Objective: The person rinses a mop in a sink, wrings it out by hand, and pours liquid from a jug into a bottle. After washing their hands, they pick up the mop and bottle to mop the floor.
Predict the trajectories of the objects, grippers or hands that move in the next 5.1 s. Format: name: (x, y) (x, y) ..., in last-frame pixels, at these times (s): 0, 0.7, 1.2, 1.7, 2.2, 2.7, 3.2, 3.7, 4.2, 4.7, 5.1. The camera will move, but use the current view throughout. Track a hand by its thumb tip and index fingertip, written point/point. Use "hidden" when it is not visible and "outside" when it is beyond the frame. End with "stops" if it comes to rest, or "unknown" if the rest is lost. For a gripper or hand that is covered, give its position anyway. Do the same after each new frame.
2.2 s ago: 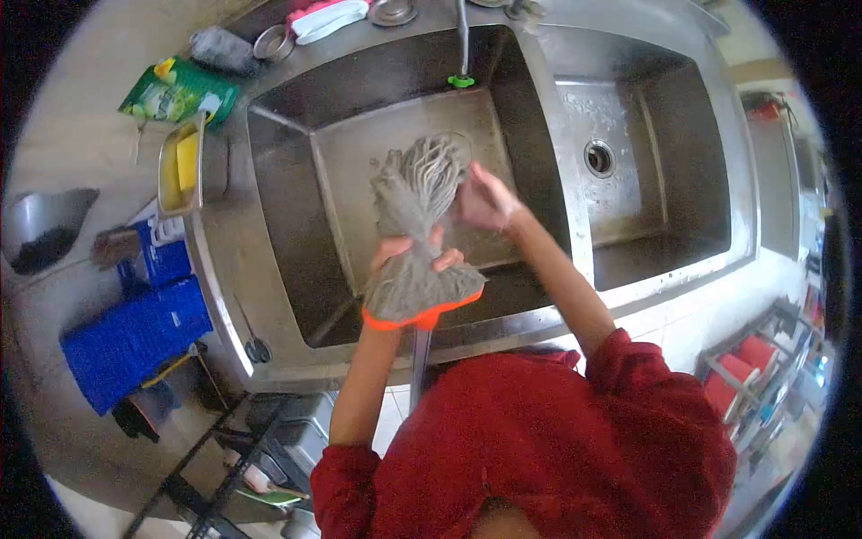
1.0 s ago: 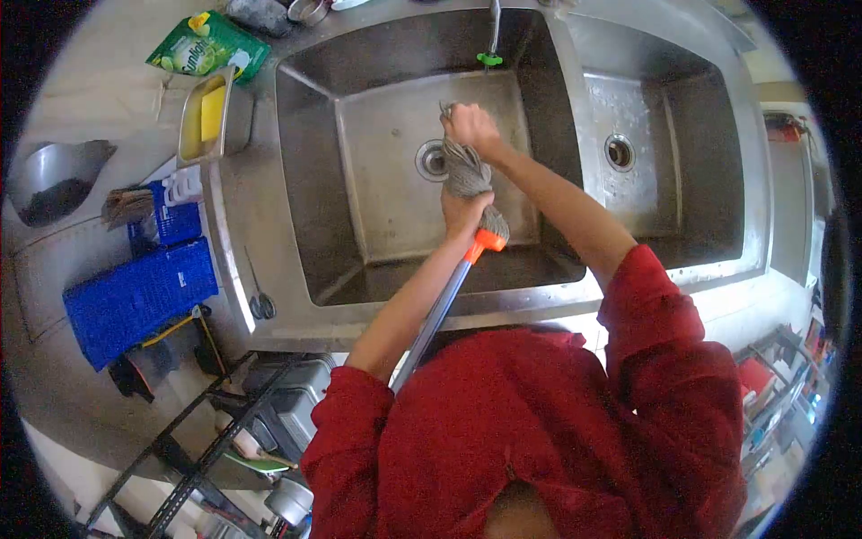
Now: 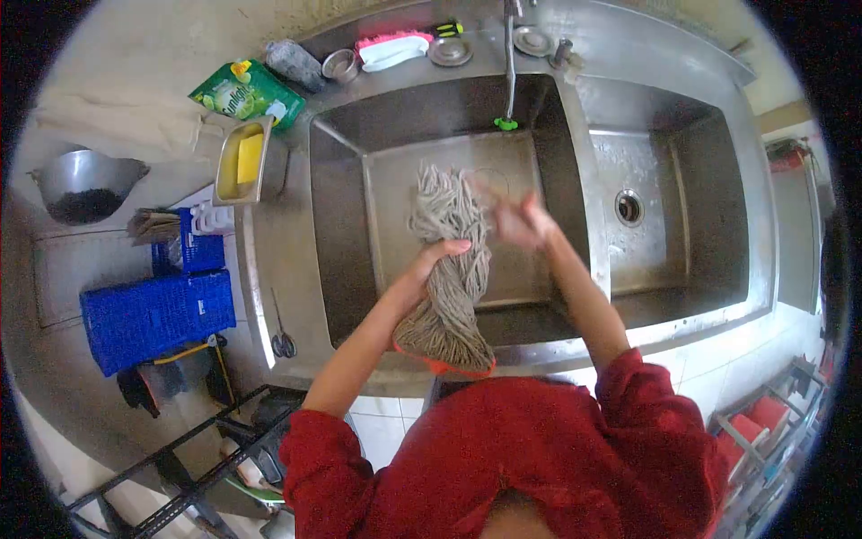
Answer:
string mop with orange clamp and blue handle: (448, 310) (450, 284) (475, 293) (481, 293) (464, 302) (492, 289) (483, 287) (477, 273) (483, 264) (471, 265) (399, 364)
left hand: (463, 238)/(480, 238) (490, 228)/(492, 229) (507, 223)/(507, 223) (505, 228)/(514, 235) (469, 233)/(486, 227) (530, 238)/(530, 234) (523, 234)/(492, 199) (509, 221)/(490, 201) (508, 209)/(478, 198) (435, 256)/(427, 245) (390, 436)/(390, 421)
right hand: (539, 191)/(470, 182) (464, 197)/(451, 192) (454, 201)/(453, 178) (448, 209)/(454, 195) (514, 243)/(467, 248) (516, 172)/(493, 166) (466, 193)/(478, 182) (454, 173)/(468, 167) (469, 137)/(483, 140) (460, 153)/(476, 153) (470, 162)/(467, 155)

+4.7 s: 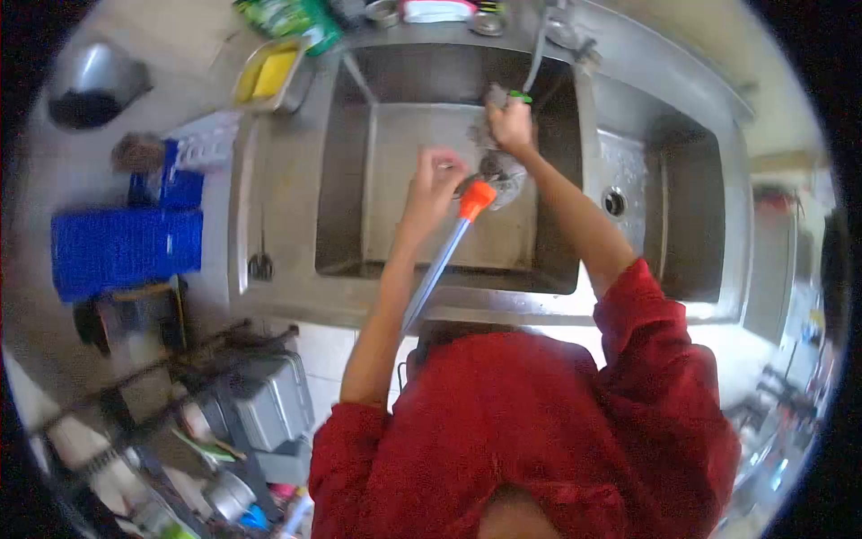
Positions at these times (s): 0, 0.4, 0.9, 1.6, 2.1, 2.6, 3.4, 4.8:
string mop with orange clamp and blue handle: (471, 209) (382, 286) (318, 260) (309, 419) (266, 525) (244, 420) (254, 412) (254, 412)
left hand: (464, 163)/(454, 157) (361, 379)/(362, 363) (267, 343)/(270, 327) outside outside (185, 450)/(177, 458) (189, 405)/(183, 418) (545, 3)/(563, 6)
right hand: (486, 100)/(499, 105) (496, 107)/(491, 104) (510, 119)/(513, 116) (427, 194)/(424, 207) (279, 413)/(277, 404) (419, 395)/(421, 384) (458, 330)/(453, 316) (560, 2)/(557, 4)

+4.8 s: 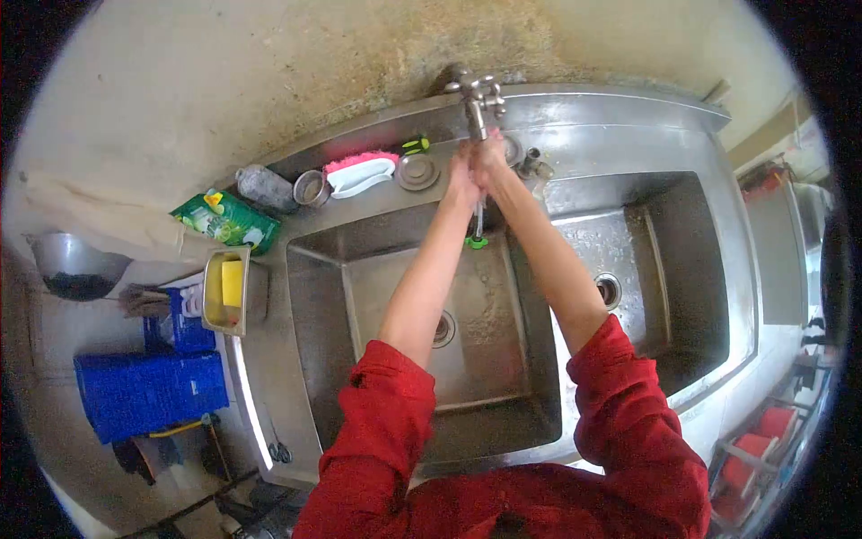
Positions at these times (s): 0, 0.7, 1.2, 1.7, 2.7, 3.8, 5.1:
small crumpled clear plastic bottle: (267, 189) (267, 189) (267, 189) (267, 189) (252, 185) (221, 452) (192, 412)
white plastic jug of yellow liquid: (280, 290) (280, 290) (280, 290) (280, 290) (280, 290) (280, 290) (169, 405)
metal tap handle: (490, 94) (469, 82) (474, 96) stops
left hand: (465, 134)/(487, 128) (474, 279)/(473, 293) (332, 439)/(342, 419) (308, 493)/(320, 487) (282, 482)/(287, 484) (218, 450)/(227, 443) (213, 414)/(222, 405)
right hand: (482, 123)/(480, 124) (462, 87)/(450, 72) (323, 318)/(318, 288) (372, 372)/(376, 354) (237, 197)/(253, 162) (245, 325)/(254, 321) (169, 424)/(172, 412)

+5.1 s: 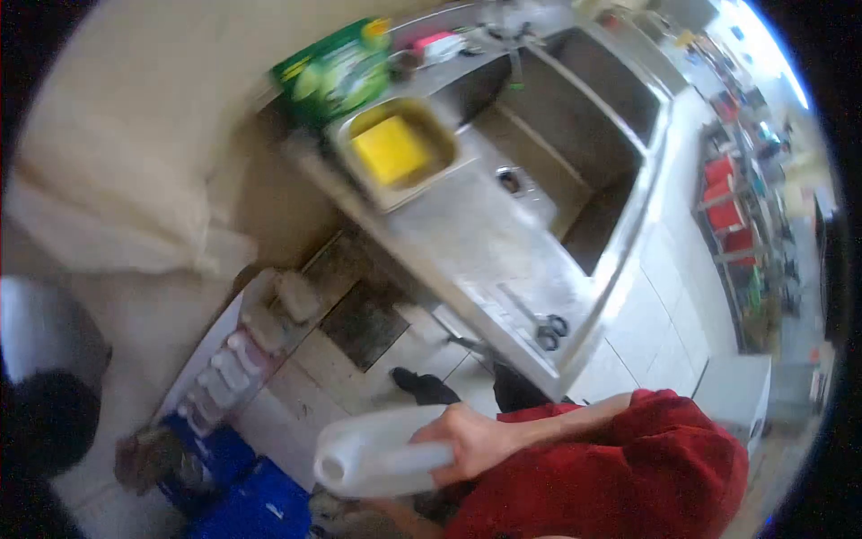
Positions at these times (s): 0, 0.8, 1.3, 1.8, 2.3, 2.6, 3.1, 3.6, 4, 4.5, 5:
small crumpled clear plastic bottle: (327, 513) (597, 175) (491, 178) (482, 179) stops
white plastic jug of yellow liquid: (384, 451) (741, 183) (682, 134) (612, 106) (563, 158) (562, 165) stops
left hand: (355, 486)/(353, 468) (625, 179)/(588, 157) (503, 177)/(478, 174) (524, 175)/(508, 180) (556, 165)/(550, 163) (557, 172)/(552, 171) stops
right hand: (438, 462)/(415, 438) (764, 197)/(753, 171) (725, 124)/(728, 113) (643, 96)/(645, 84) (565, 126)/(554, 120) (544, 136)/(534, 133) (529, 137)/(520, 134) stops

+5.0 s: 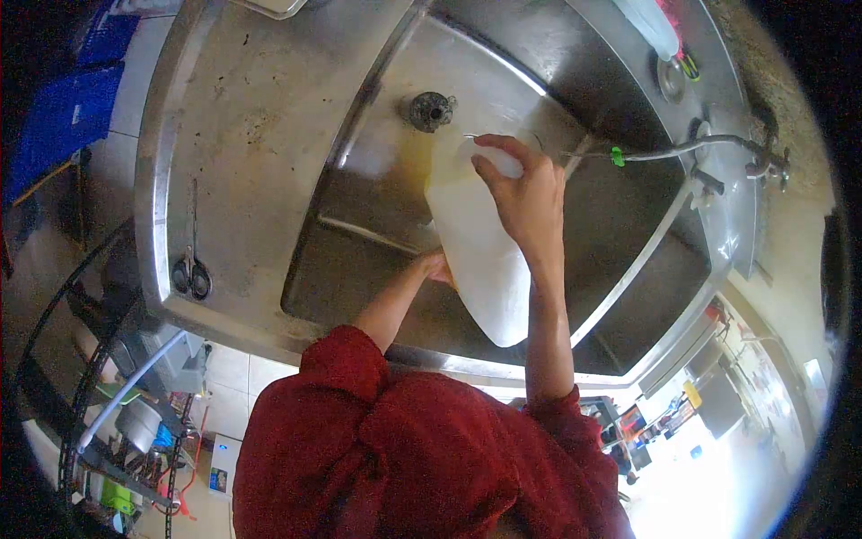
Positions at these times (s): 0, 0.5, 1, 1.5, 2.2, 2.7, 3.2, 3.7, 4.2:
white plastic jug of yellow liquid: (477, 240) (477, 239) (476, 240) (478, 240) (478, 241) (479, 242) (480, 242) (487, 246) (406, 307)
left hand: (474, 240)/(480, 229) (472, 240)/(480, 230) (472, 242)/(479, 232) (474, 245)/(481, 233) (476, 248)/(484, 237) (478, 248)/(485, 237) (479, 248)/(487, 237) (466, 225)/(474, 212) (346, 217)/(376, 183)
right hand: (484, 156)/(487, 137) (482, 157)/(483, 141) (482, 155)/(485, 138) (482, 154)/(485, 137) (484, 153)/(486, 137) (483, 153)/(487, 138) (484, 155)/(488, 140) (517, 206)/(520, 181) outside

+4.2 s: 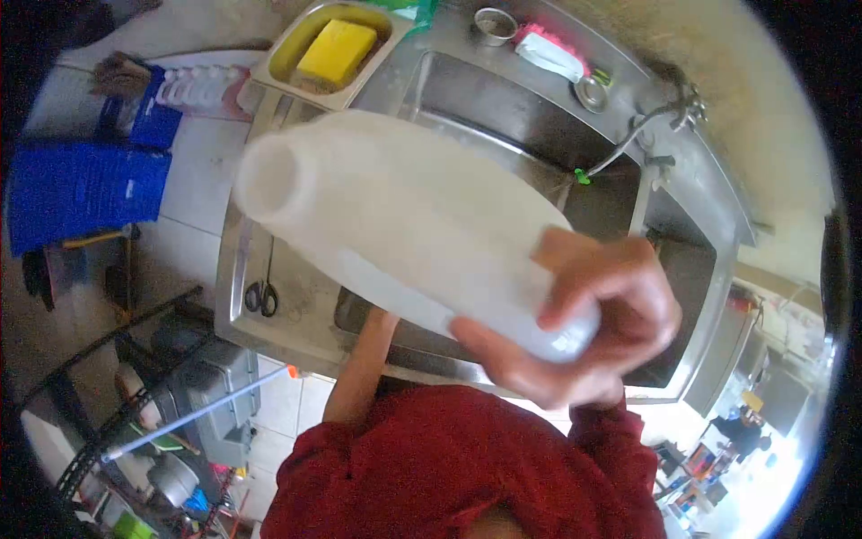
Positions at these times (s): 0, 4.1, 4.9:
small crumpled clear plastic bottle: hidden (546, 189) (575, 189)
white plastic jug of yellow liquid: (411, 222) (366, 157) (366, 157)
left hand: (381, 236)/(399, 216) (557, 176)/(550, 175) (579, 169)/(587, 176)
right hand: (469, 338)/(552, 302) (705, 149)/(709, 143) (695, 170)/(695, 163)

